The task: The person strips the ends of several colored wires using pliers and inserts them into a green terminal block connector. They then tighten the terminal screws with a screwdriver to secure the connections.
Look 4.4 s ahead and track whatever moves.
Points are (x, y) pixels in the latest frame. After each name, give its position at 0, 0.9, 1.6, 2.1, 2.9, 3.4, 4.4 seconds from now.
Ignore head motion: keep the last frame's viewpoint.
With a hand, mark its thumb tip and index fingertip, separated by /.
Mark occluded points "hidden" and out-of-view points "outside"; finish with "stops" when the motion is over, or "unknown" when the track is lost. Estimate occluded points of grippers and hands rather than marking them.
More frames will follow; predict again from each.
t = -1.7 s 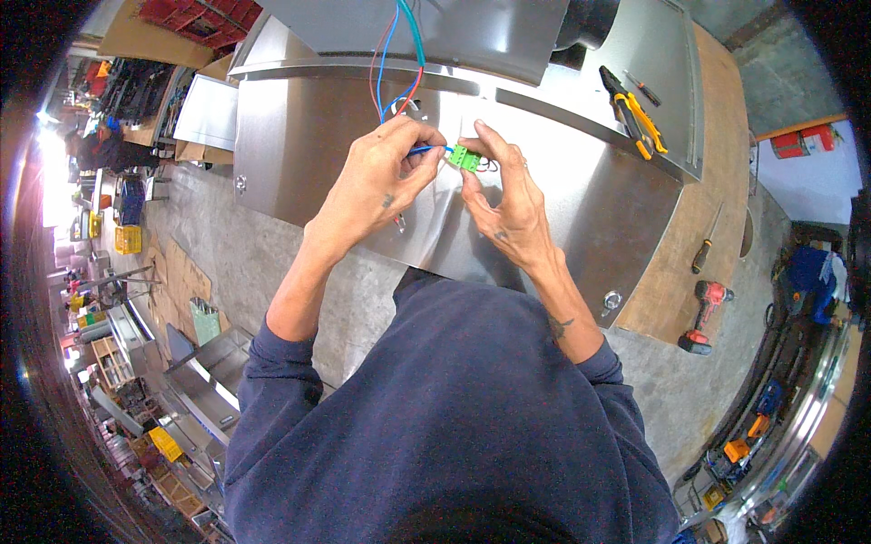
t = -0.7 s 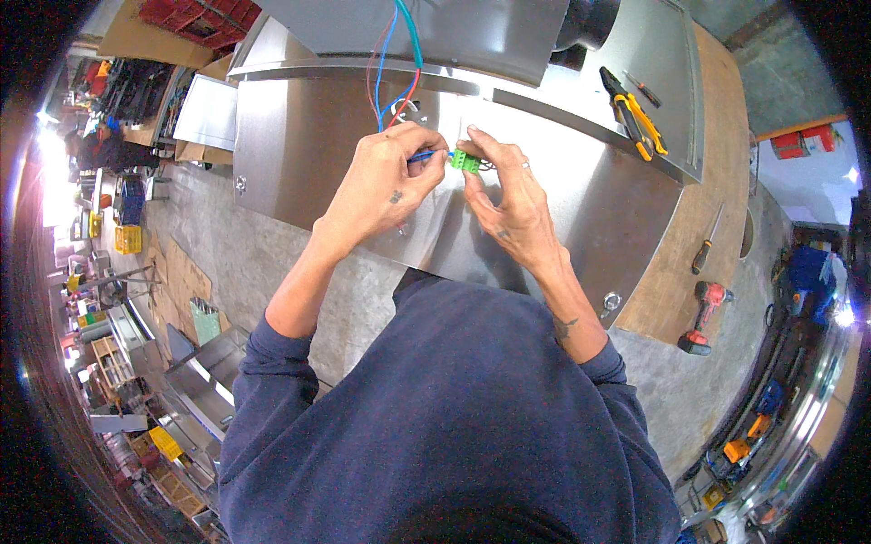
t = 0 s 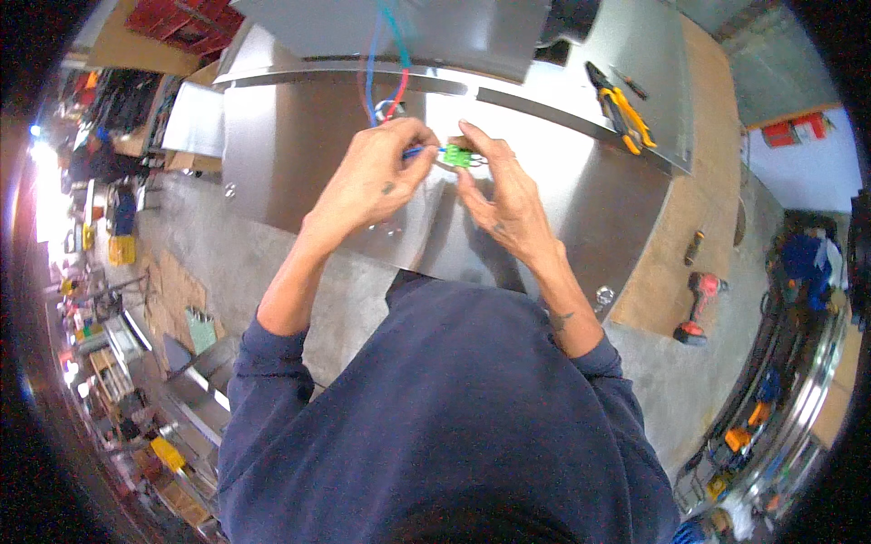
green terminal block connector: (457, 156) (451, 153) (455, 156) (459, 158) (466, 174) (470, 170) (460, 156)
small black and orange screwdriver: (631, 84) (647, 70) (493, 150) (493, 156) (492, 164) (487, 165) (511, 126)
bundle of blue and red wires: (376, 116) (385, 116) (388, 117) (389, 119) (391, 133) (393, 129) (390, 115)
left hand: (433, 152)/(426, 143) (442, 168)/(446, 142) (439, 170)/(448, 143) (446, 173)/(456, 143) (454, 187)/(463, 160) (458, 181)/(463, 157) (440, 168)/(452, 144)
right hand: (462, 176)/(462, 122) (640, 77)/(646, 73) (499, 159)/(491, 145) (491, 161)/(495, 149) (493, 171)/(483, 138) (495, 171)/(478, 130) (466, 180)/(474, 150)

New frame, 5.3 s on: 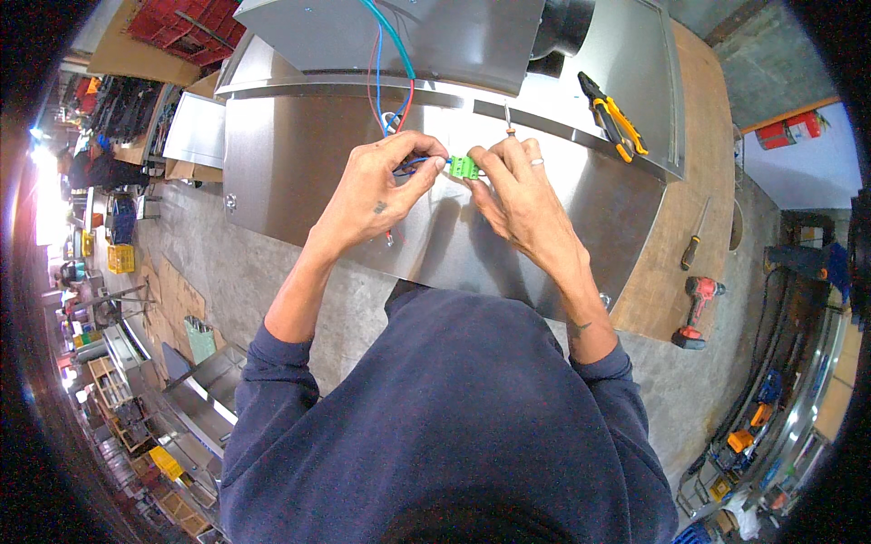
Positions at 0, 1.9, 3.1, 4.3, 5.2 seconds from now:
green terminal block connector: (464, 167) (422, 142) (470, 170) (449, 181) (448, 178)
small black and orange screwdriver: (510, 131) (457, 101) (521, 140) (527, 138) (483, 183)
bundle of blue and red wires: (388, 126) (381, 78) (389, 131) stops
left hand: (441, 166)/(438, 153) (411, 136)/(412, 122) (448, 175)/(443, 160) (434, 193)/(440, 169) (431, 190)/(439, 167)
right hand: (474, 185)/(472, 155) (429, 160)/(443, 152) (479, 190)/(477, 158) (495, 179)/(491, 132) (484, 195)/(478, 174)

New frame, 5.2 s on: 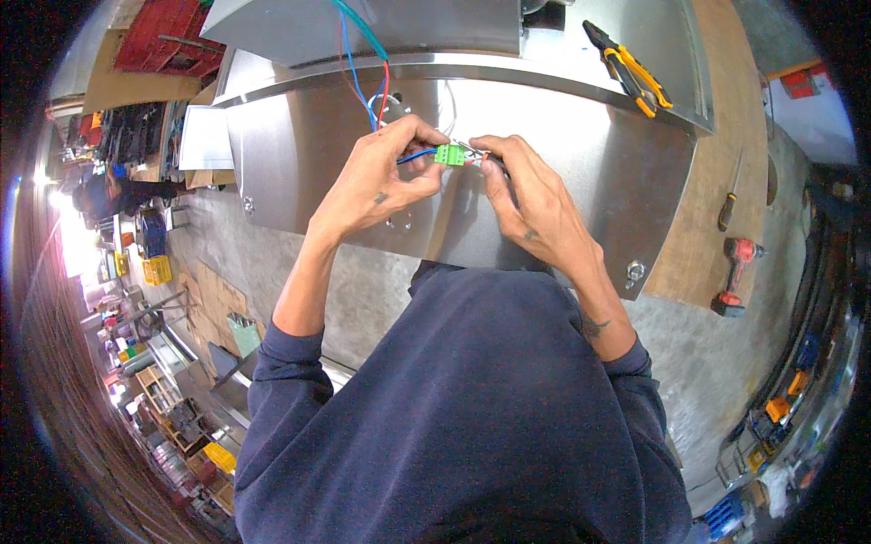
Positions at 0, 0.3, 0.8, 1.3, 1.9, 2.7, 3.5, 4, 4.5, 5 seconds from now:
green terminal block connector: (450, 155) (452, 156) (454, 156) (454, 162) (459, 165) stops
left hand: (434, 170)/(440, 144) (435, 171)/(441, 144) (440, 173)/(448, 145) (445, 178)/(451, 151) (449, 179)/(450, 155) (452, 177)/(455, 151) stops
right hand: (490, 170)/(481, 148) (484, 178)/(479, 158) (485, 189)/(479, 160) (480, 182)/(481, 162) (484, 174)/(494, 160) (491, 164)/(505, 154) (492, 162)/(504, 148) (495, 174)/(505, 161) (500, 165)/(508, 153) (498, 173)/(517, 163)

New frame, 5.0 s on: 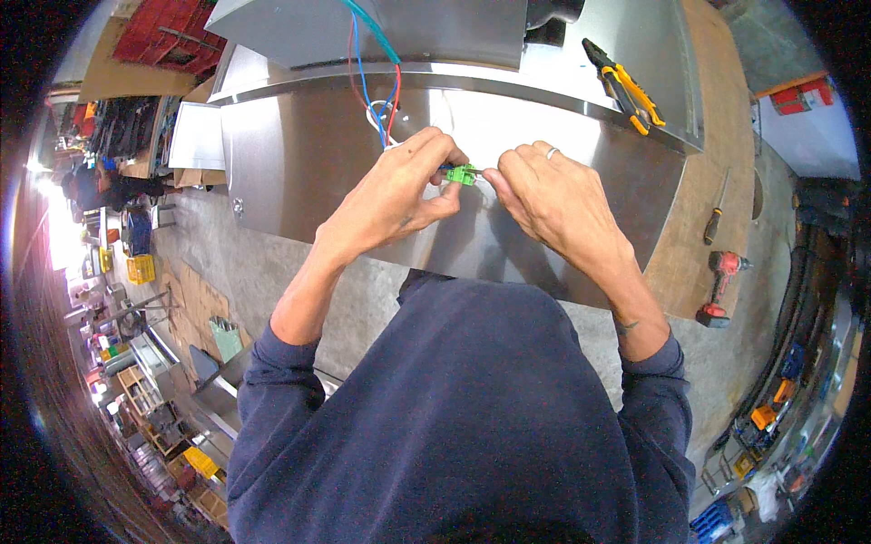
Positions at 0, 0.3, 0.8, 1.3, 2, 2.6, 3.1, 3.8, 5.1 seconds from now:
green terminal block connector: (461, 175) (462, 174) (464, 175) (469, 177) (464, 177) (463, 178) (456, 179) (426, 209) (417, 234)
small black and orange screwdriver: (485, 173) (487, 173) (490, 174) (488, 178) (488, 182) (485, 182) (499, 169) (462, 211) (445, 235)
bundle of blue and red wires: (384, 132) (384, 133) (384, 135) (385, 137) (385, 138) (384, 137) (376, 130) (370, 160) (390, 168)
left hand: (453, 189)/(459, 165) (452, 188)/(453, 164) (457, 191)/(456, 165) (457, 195)/(469, 165) (455, 195)/(468, 168) (455, 196)/(468, 169) (437, 194)/(454, 164) (381, 214)/(374, 192) (392, 197)/(386, 202)
right hand: (496, 186)/(514, 176) (494, 189)/(510, 178) (496, 184)/(517, 183) (496, 186)/(513, 180) (494, 196)/(507, 183) (491, 198)/(510, 191) (505, 162)/(492, 155) (421, 231)/(436, 206) (414, 250)/(422, 220)

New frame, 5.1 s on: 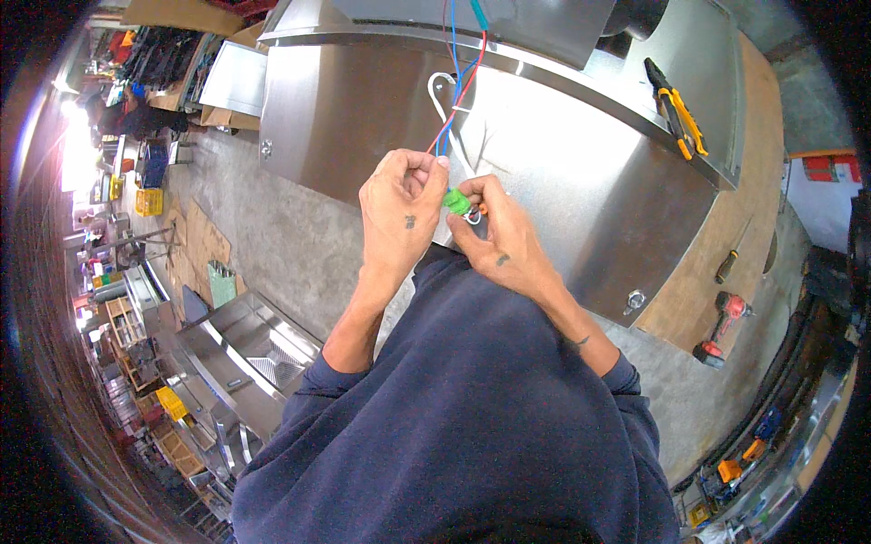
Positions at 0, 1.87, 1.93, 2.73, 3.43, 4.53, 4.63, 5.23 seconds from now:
green terminal block connector: (456, 203) (406, 214) (407, 214) (422, 210) (416, 205) (446, 205) (447, 205) (469, 207)
small black and orange screwdriver: (483, 209) (501, 175) (501, 174) (492, 169) (493, 172) (519, 173) stops
bundle of blue and red wires: (444, 132) (421, 155) (420, 154) (416, 146) (420, 143) (447, 139) (446, 140) (456, 136)
left hand: (441, 159)/(431, 164) (432, 197)/(423, 200) (435, 200)/(428, 200) (450, 196)/(439, 190) (442, 189)/(442, 192) (438, 176)/(456, 175) (427, 169)/(457, 172) (451, 168)/(469, 166)
right hand: (450, 218)/(463, 190) (462, 185)/(457, 180) (461, 183)/(456, 178) (447, 168)/(447, 165) (451, 168)/(448, 167) (479, 164)/(477, 162) (480, 164)/(478, 163) (492, 164)/(484, 163)

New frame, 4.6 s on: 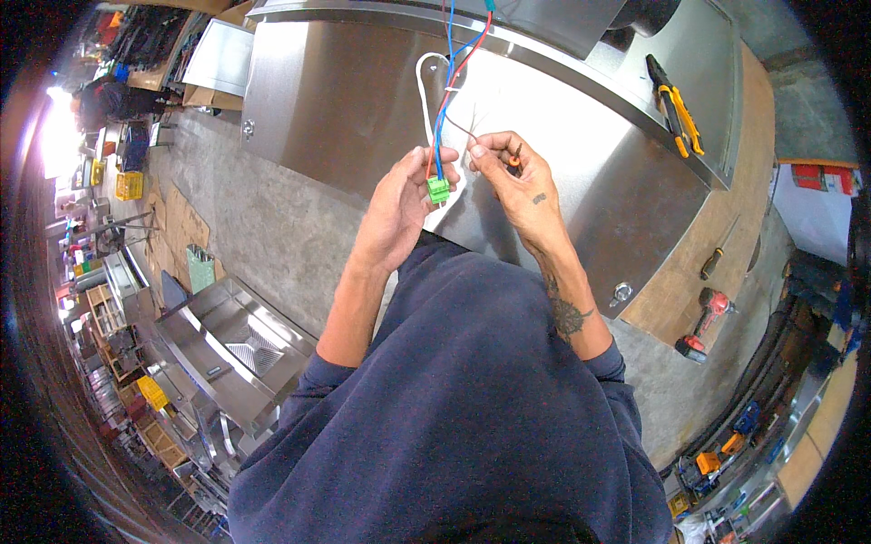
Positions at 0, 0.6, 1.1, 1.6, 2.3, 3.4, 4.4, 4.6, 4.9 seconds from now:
green terminal block connector: (438, 190) (461, 193) (460, 192) (449, 183) (453, 181) (452, 171) (456, 159) (455, 153) (463, 147)
small black and orange screwdriver: (514, 160) (522, 160) (523, 159) (515, 163) (518, 167) (517, 153) (513, 144) (516, 136) (519, 149)
bundle of blue and red wires: (440, 122) (452, 119) (449, 115) (446, 120) (457, 115) (453, 113) (454, 103) (447, 98) (448, 96)
left hand: (419, 152)/(449, 156) (445, 152)/(462, 151) (444, 152)/(442, 144) (456, 199)/(435, 165) (456, 196)/(442, 164) (460, 186)/(444, 160) (464, 172)/(450, 143) (463, 170)/(452, 130) (464, 162)/(461, 114)
right hand: (475, 149)/(471, 149) (488, 149)/(479, 148) (485, 149)/(478, 149) (469, 160)/(465, 154) (469, 164)/(467, 156) (471, 151)/(467, 152) (480, 135)/(468, 139) (504, 135)/(487, 124) (519, 158)/(507, 136)

